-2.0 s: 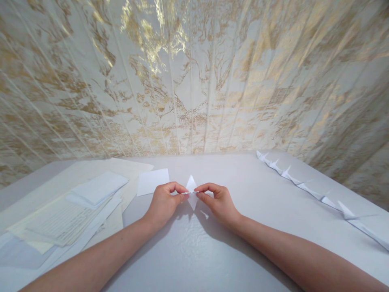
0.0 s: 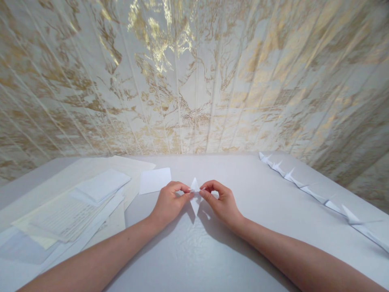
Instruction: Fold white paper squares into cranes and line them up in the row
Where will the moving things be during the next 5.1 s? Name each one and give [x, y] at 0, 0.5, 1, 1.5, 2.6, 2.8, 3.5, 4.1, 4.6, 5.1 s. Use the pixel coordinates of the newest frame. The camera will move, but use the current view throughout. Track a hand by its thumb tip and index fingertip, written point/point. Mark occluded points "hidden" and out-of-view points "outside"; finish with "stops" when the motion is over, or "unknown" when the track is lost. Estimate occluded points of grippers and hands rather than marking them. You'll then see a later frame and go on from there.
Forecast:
white paper crane: [195, 194] [227, 166] [254, 168] [253, 166] [253, 155] stops
left hand: [193, 193]/[191, 195] [193, 196]/[194, 192] [194, 198]/[195, 198] [195, 199]/[195, 200] [195, 200]/[195, 202] [194, 201]/[195, 203] [172, 191]/[176, 180] [156, 191]/[162, 182] [149, 193]/[162, 184] [148, 191]/[160, 185]
right hand: [201, 191]/[201, 192] [231, 163]/[226, 164] [262, 164]/[257, 160] [244, 178]/[246, 173] [239, 160]/[248, 161] [239, 159]/[247, 160] [229, 167]/[234, 162] [199, 205]/[198, 194] stops

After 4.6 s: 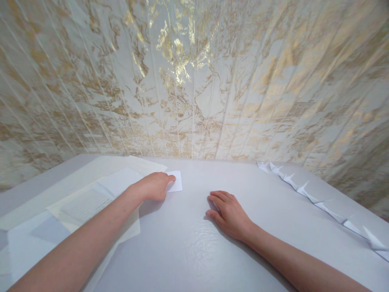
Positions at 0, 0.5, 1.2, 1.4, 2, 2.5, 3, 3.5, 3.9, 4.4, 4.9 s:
white paper square: [174, 182] [174, 181] [208, 186] [214, 192] [216, 203] [215, 200] [215, 203] [214, 207] [212, 202] [212, 189] [220, 220]
white paper square: hidden hidden hidden hidden [207, 182] hidden hidden hidden [200, 183] [167, 165] [169, 178]
left hand: [161, 193]/[173, 185] [160, 191]/[171, 187] [191, 183]/[191, 189] [201, 189]/[198, 196] [202, 189]/[197, 194] [200, 186]/[196, 191] [200, 192]/[198, 192] [200, 194]/[199, 196] [200, 188]/[199, 192] [162, 161]/[163, 162] [200, 243]/[210, 217]
right hand: [208, 210]/[207, 201] [208, 210]/[207, 201] [216, 198]/[212, 186] [218, 196]/[217, 198] [219, 194]/[220, 200] [221, 192]/[223, 199] [220, 193]/[223, 200] [220, 194]/[223, 201] [220, 193]/[222, 197] [223, 193]/[223, 193] [237, 228]/[229, 229]

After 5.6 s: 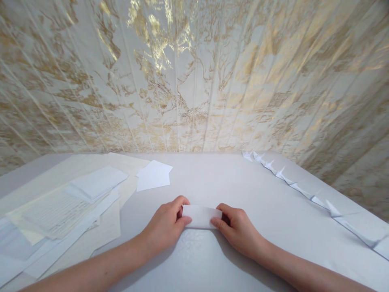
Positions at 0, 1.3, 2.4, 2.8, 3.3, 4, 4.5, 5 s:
white paper square: [201, 217] [205, 219] [206, 221] [202, 207] [193, 189] [197, 191] stops
left hand: [188, 217]/[189, 213] [202, 243]/[204, 220] [203, 236]/[203, 221] [202, 216]/[197, 211] [190, 197]/[187, 183] [191, 196]/[190, 184] [188, 192]/[187, 181] [188, 192]/[187, 182]
right hand: [214, 219]/[217, 225] [212, 221]/[207, 205] [218, 213]/[218, 218] [212, 198]/[215, 203] [207, 194]/[209, 197] [210, 183]/[214, 188] stops

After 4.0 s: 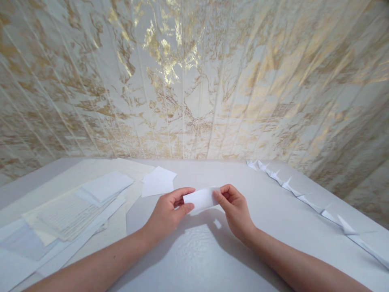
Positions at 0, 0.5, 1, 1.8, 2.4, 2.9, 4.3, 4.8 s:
white paper square: [201, 200] [200, 199] [200, 199] [200, 199] [198, 202] [200, 207] stops
left hand: [195, 204]/[194, 191] [193, 200]/[191, 189] [192, 200]/[191, 190] [191, 198]/[192, 192] [190, 198]/[189, 191] [188, 203]/[203, 201] [196, 208]/[201, 209] [196, 207]/[191, 212]
right hand: [214, 192]/[218, 197] [215, 194]/[217, 197] [215, 193]/[218, 197] [215, 193]/[218, 197] [214, 193]/[220, 195] [213, 194]/[220, 194] [202, 206]/[203, 211] [198, 209]/[203, 215]

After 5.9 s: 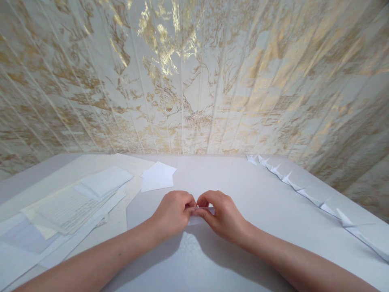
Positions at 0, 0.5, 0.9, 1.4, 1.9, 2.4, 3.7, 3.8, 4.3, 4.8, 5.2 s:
white paper square: [199, 215] [198, 206] [199, 200] [194, 195] [200, 193] [193, 195] [196, 202] [196, 202] [199, 194] [194, 190] [195, 195]
left hand: [195, 207]/[194, 215] [195, 205]/[192, 209] [191, 194]/[187, 195] [207, 207]/[205, 200] [203, 199]/[203, 204] [200, 196]/[199, 194] [193, 204]/[187, 206] [193, 202]/[189, 203] [194, 198]/[192, 195] [190, 195]/[187, 189] [191, 197]/[189, 192]
right hand: [195, 211]/[198, 209] [207, 201]/[207, 207] [212, 193]/[213, 198] [203, 194]/[207, 201] [207, 191]/[211, 198] [203, 196]/[207, 203] [205, 199]/[209, 203] [204, 197]/[210, 199] [201, 199]/[208, 190] [211, 191]/[214, 181] [208, 199]/[206, 192]

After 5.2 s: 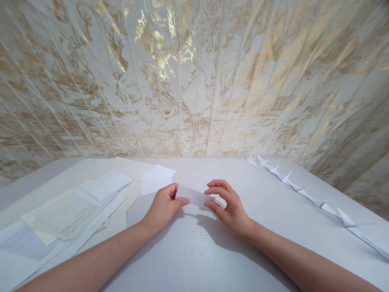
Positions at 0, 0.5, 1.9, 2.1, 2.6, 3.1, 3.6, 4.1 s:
white paper square: [194, 197] [198, 200] [199, 210] [196, 213] [201, 216] [200, 241] [201, 235] [196, 234]
left hand: [190, 200]/[188, 194] [189, 203]/[189, 200] [188, 205]/[195, 205] [187, 206]/[195, 209] [186, 207]/[193, 219] [179, 241]/[187, 254] [187, 237]/[183, 246] outside/[215, 252]
right hand: [207, 201]/[204, 194] [205, 206]/[203, 196] [196, 239]/[194, 208] [207, 225]/[195, 209] [219, 211]/[202, 213] [226, 247]/[212, 256] [216, 236]/[211, 221] [214, 239]/[210, 241]

